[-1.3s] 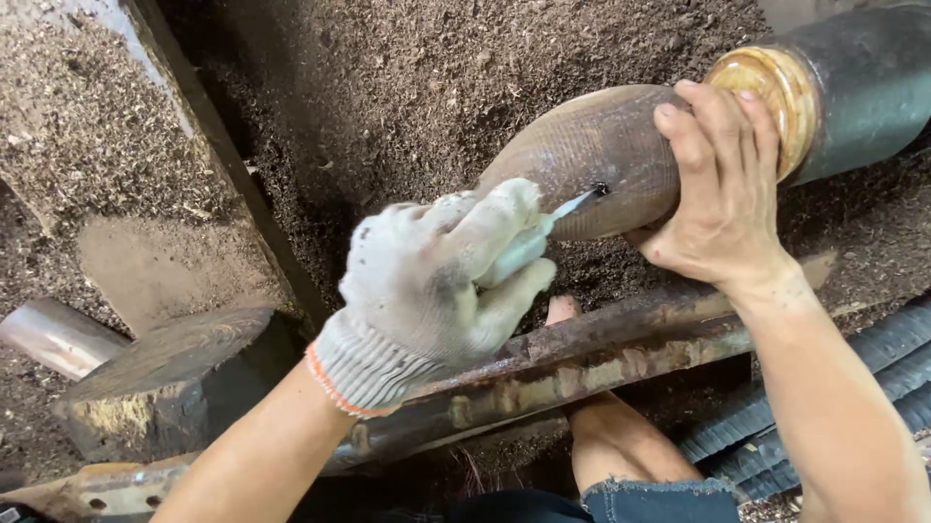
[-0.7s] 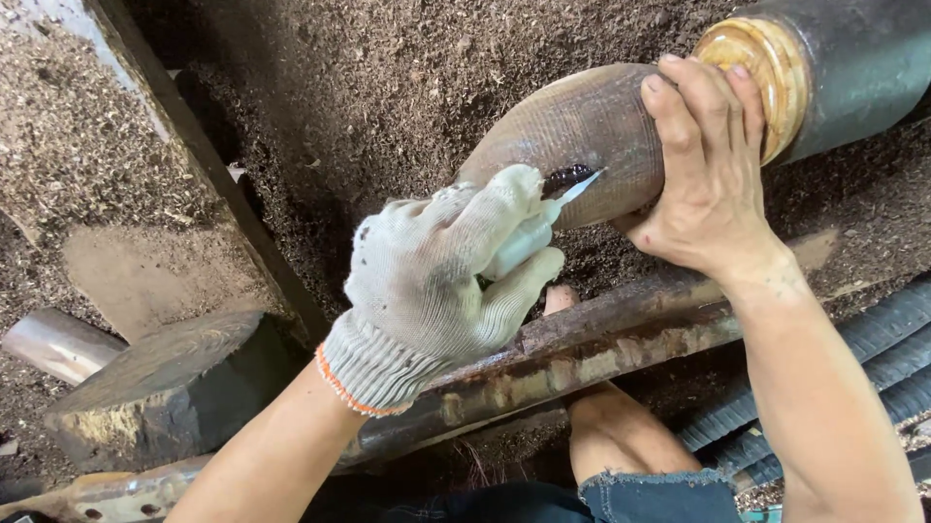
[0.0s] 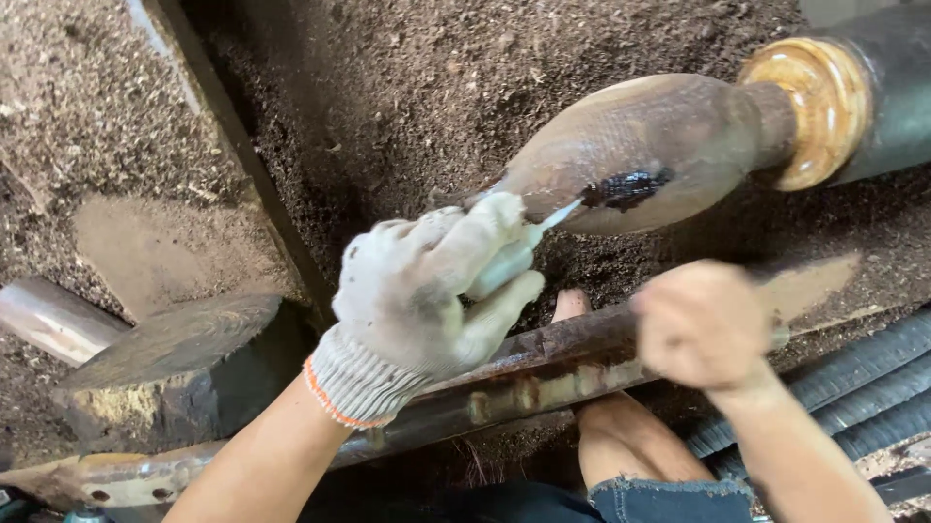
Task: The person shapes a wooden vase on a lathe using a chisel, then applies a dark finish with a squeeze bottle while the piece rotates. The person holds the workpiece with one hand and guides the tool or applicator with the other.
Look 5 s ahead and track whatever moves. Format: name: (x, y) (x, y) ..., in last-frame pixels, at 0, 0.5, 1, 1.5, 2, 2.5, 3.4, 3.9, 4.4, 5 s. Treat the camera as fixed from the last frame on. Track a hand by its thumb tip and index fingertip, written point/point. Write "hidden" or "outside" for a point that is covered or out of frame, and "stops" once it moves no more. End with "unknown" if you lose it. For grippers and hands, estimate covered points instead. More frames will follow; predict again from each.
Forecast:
small plastic squeeze bottle: (506, 261) (482, 240) (451, 226) (387, 213) (393, 223) (392, 235) (386, 251) (383, 257) (397, 262) (415, 268)
brown wooden vase: (633, 153) (633, 153) (633, 153) (633, 153) (688, 189) (671, 183) (678, 178) (658, 180) (673, 182) (680, 182)
left hand: (536, 275)/(509, 203) (507, 257)/(486, 181) (484, 242)/(462, 180) (439, 226)/(388, 141) (447, 236)/(404, 160) (445, 250)/(403, 170) (439, 269)/(395, 179) (441, 274)/(393, 174) (448, 279)/(407, 186) (469, 288)/(429, 198)
right hand: (649, 289)/(634, 282) (456, 291)/(442, 280) (445, 296)/(434, 290) (602, 339)/(595, 312) (511, 228)/(511, 203) (520, 223)/(536, 152) (504, 217)/(508, 139) (558, 243)/(597, 149) (520, 222)/(514, 177) (579, 264)/(712, 151)

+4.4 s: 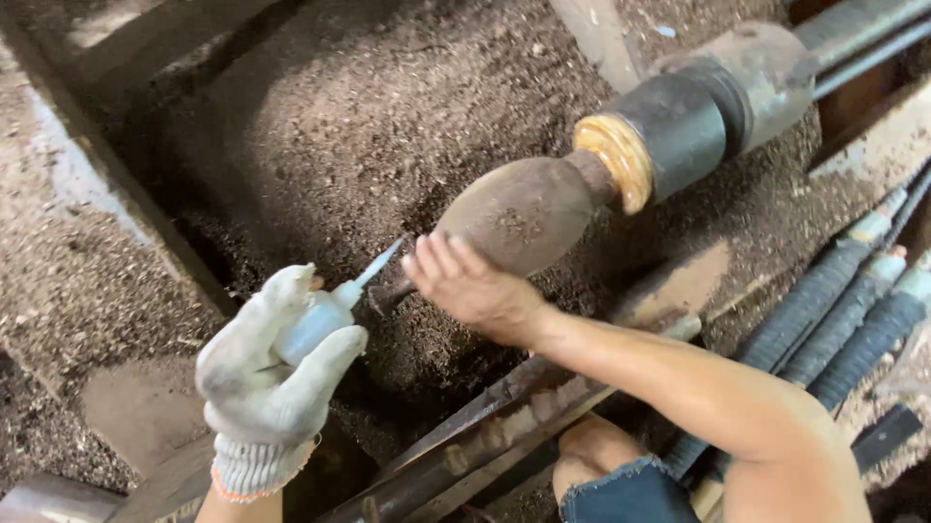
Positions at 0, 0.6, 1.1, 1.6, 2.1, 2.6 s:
small plastic squeeze bottle: (316, 327) (332, 329) (329, 329) (341, 337) (482, 292) (451, 309)
brown wooden vase: (515, 219) (488, 219) (495, 223) (496, 224) (527, 215) (523, 217)
left hand: (356, 329)/(310, 275) (376, 332)/(330, 279) (368, 330)/(323, 277) (383, 337)/(341, 284) (517, 297)/(483, 248) (486, 308)/(450, 264)
right hand: (438, 282)/(413, 250) (485, 299)/(522, 193) (457, 313)/(459, 220) (502, 285)/(528, 215) (606, 225)/(667, 161) (604, 219)/(666, 158)

